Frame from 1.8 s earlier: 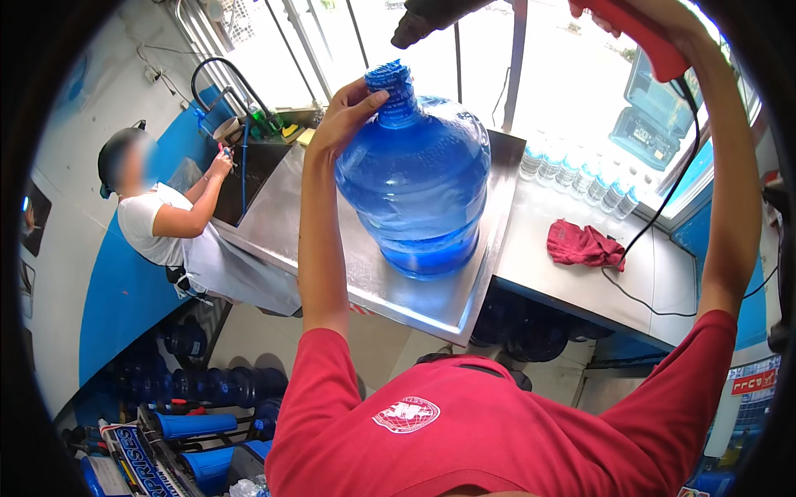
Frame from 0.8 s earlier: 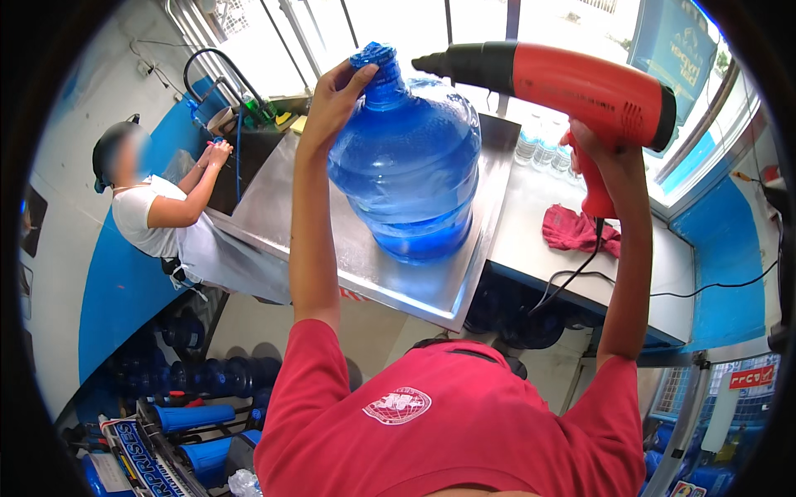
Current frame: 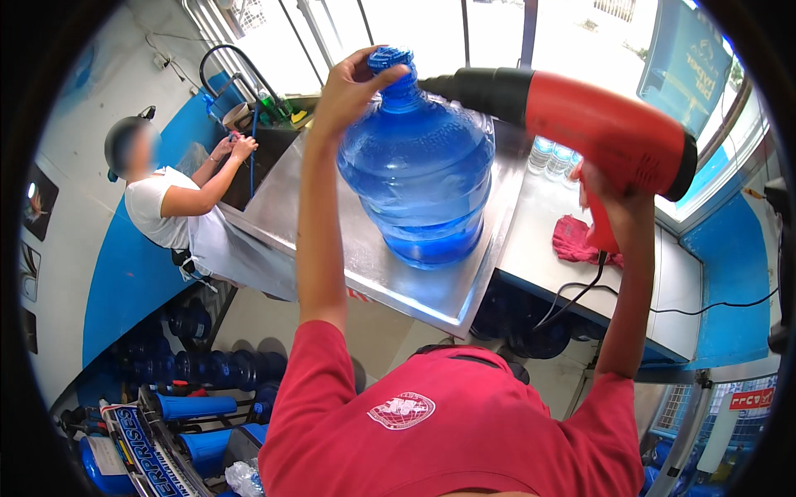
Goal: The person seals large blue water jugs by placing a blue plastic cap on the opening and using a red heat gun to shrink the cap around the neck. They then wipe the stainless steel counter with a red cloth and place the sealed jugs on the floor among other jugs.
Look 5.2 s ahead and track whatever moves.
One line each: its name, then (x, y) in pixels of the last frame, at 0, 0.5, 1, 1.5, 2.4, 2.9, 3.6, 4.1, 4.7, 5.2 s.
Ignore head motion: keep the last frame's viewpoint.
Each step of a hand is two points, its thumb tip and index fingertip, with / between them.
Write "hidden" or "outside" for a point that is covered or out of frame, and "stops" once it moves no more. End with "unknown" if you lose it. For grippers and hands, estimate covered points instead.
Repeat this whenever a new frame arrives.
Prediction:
large blue water jug: (418, 174) (419, 176) (415, 178) (416, 182) (418, 172) (430, 172) (360, 182) (355, 185) (423, 194) (432, 239)
red heat gun: (591, 124) (574, 123) (538, 160) (515, 186) (579, 192) (711, 229) (688, 285) (686, 286) (691, 292) hidden
left hand: (403, 70)/(390, 52) (417, 82)/(394, 63) (362, 85)/(381, 54) (407, 80)/(400, 65) (403, 65)/(398, 64) (401, 72)/(388, 72) (291, 70)/(292, 66) (282, 71)/(285, 71) (355, 98)/(347, 89) (392, 332)/(350, 310)
right hand: (581, 169)/(583, 155) (566, 166)/(578, 155) (558, 191)/(562, 189) (531, 222)/(545, 206) (551, 227)/(559, 219) (715, 261)/(724, 234) (676, 302)/(685, 282) (669, 308)/(689, 292) (540, 240)/(535, 229) (498, 191)/(485, 198)

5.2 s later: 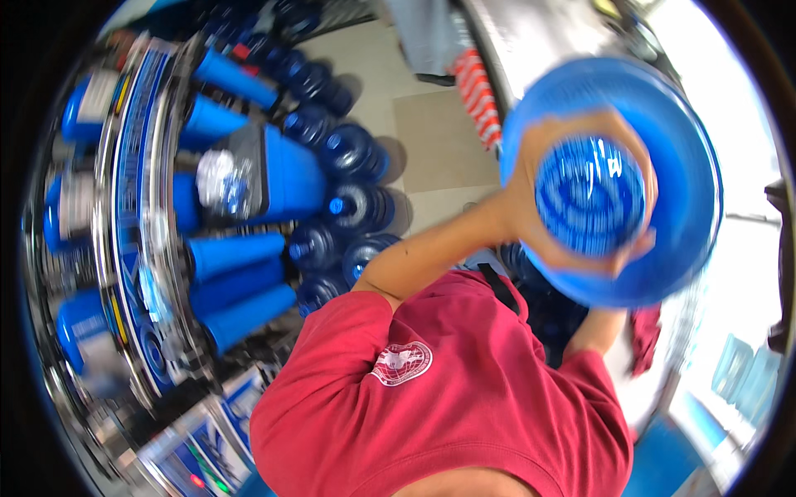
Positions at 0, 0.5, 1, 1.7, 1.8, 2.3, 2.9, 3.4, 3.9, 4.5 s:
large blue water jug: (612, 180) (530, 159) (359, 185) (341, 143) (343, 123) (332, 70) (301, 27) (294, 2) (279, 5) (294, 23)
left hand: (631, 246)/(638, 185) (415, 187)/(391, 164) (241, 212)/(241, 204) (259, 129)/(251, 131) (270, 91)/(258, 95) (268, 24)/(256, 33) outside outside outside (271, 8)/(264, 11)
right hand: (654, 215)/(641, 203) (669, 131)/(651, 127) (541, 126)/(525, 137) (425, 111)/(414, 125) (427, 104)/(415, 118) (424, 52)/(412, 71) (374, 26)/(364, 39) (359, 9)/(350, 19) (339, 1)/(334, 10) (334, 18)/(333, 26)

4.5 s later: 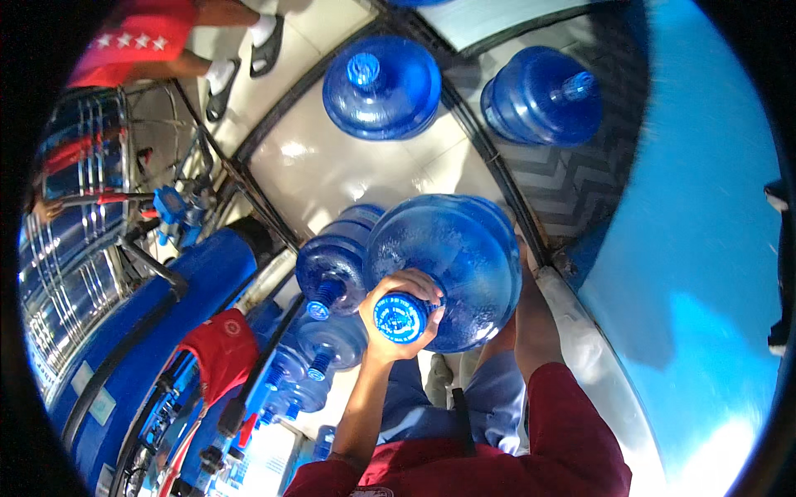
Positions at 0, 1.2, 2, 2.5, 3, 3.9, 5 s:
large blue water jug: (443, 271) (448, 204) (448, 203) (448, 203) hidden hidden hidden
left hand: (441, 308)/(425, 293) (483, 237)/(473, 214) (407, 388)/(386, 383) (350, 456)/(346, 452) outside outside outside
right hand: (521, 226)/(502, 223) (502, 185)/(483, 191) (505, 231)/(511, 232) (333, 400)/(336, 395) (290, 431)/(294, 426) (295, 478)/(297, 476) outside

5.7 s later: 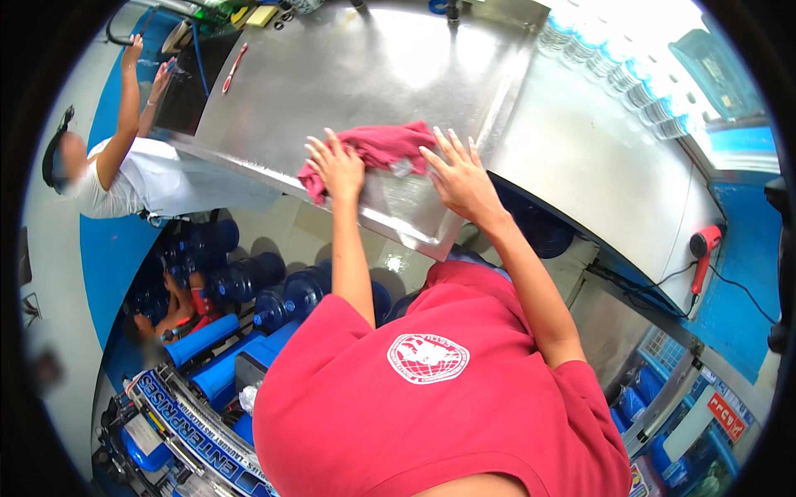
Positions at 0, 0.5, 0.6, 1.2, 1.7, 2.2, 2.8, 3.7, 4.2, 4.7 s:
red cloth: (371, 152) (455, 141) (490, 143) (686, 196) (640, 218) (529, 148) (545, 138) (618, 148) (613, 207) (618, 201)
left hand: (352, 146)/(326, 129) (499, 147)/(510, 127) (545, 137)/(548, 130) (677, 214)/(676, 210) (623, 223)/(631, 202) (547, 223)/(551, 196) (511, 218)/(517, 193) (493, 224)/(496, 204) (598, 218)/(607, 195) (641, 179)/(651, 172)
right hand: (434, 174)/(427, 149) (497, 174)/(521, 143) (535, 170)/(550, 155) (709, 243)/(703, 241) (623, 194)/(648, 191) (527, 132)/(524, 123) (525, 122)/(518, 118) (602, 144)/(608, 128) (610, 213)/(621, 196) (652, 189)/(662, 180)

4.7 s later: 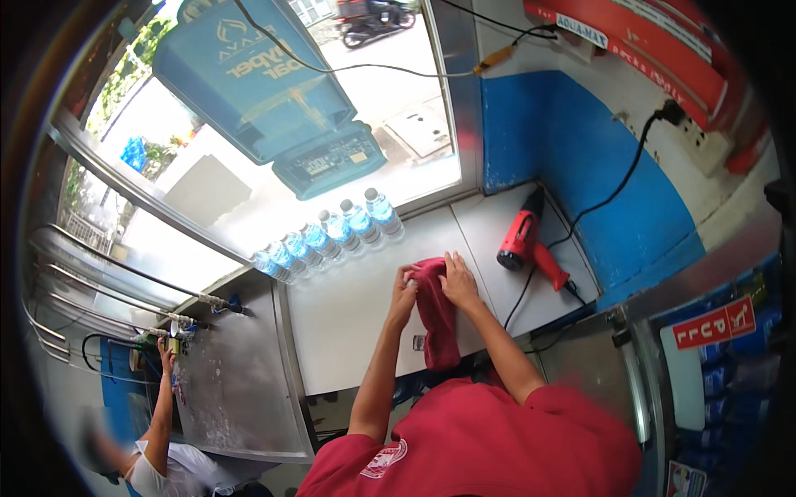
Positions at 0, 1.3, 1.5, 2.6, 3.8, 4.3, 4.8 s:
red cloth: (434, 311) (390, 40) outside (451, 143) hidden hidden hidden
left hand: (418, 284)/(419, 270) (365, 231)/(346, 202) (362, 307)/(346, 287) (385, 392)/(369, 381) outside outside outside
right hand: (443, 272)/(446, 253) (345, 59)/(370, 18) (327, 16)/outside (428, 185)/(423, 172) (364, 454)/(368, 455) (393, 442)/(398, 439) (398, 464)/(404, 462)

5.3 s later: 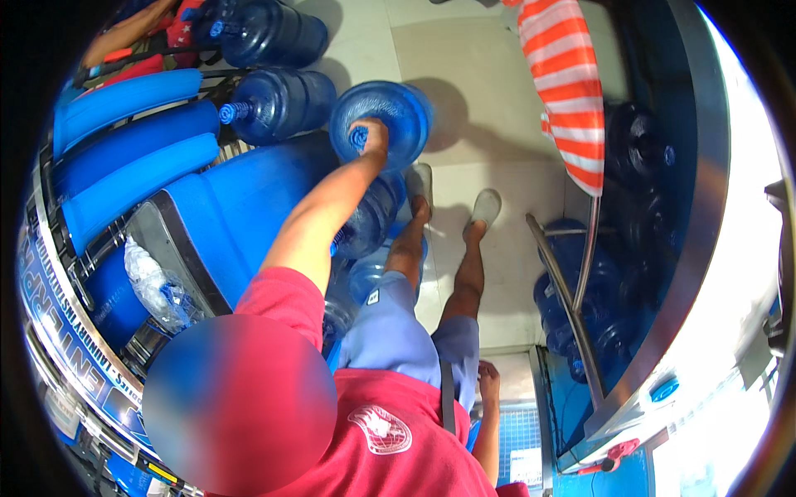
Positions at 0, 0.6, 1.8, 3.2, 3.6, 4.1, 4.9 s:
large blue water jug: (379, 124) (423, 132) (454, 152) (477, 156) (477, 155) (477, 156) (481, 162)
left hand: (360, 134)/(357, 124) (423, 140)/(404, 140) (422, 165)/(441, 132) (477, 177)/(474, 167) (473, 176)/(465, 166) (480, 188)/(480, 164) (465, 148)/(456, 155)
right hand: (482, 366)/(476, 361) (460, 200)/(452, 203) (471, 161)/(456, 166) (479, 161)/(472, 163) (472, 159)/(467, 164) (479, 161)/(470, 163) (475, 159)/(462, 162)

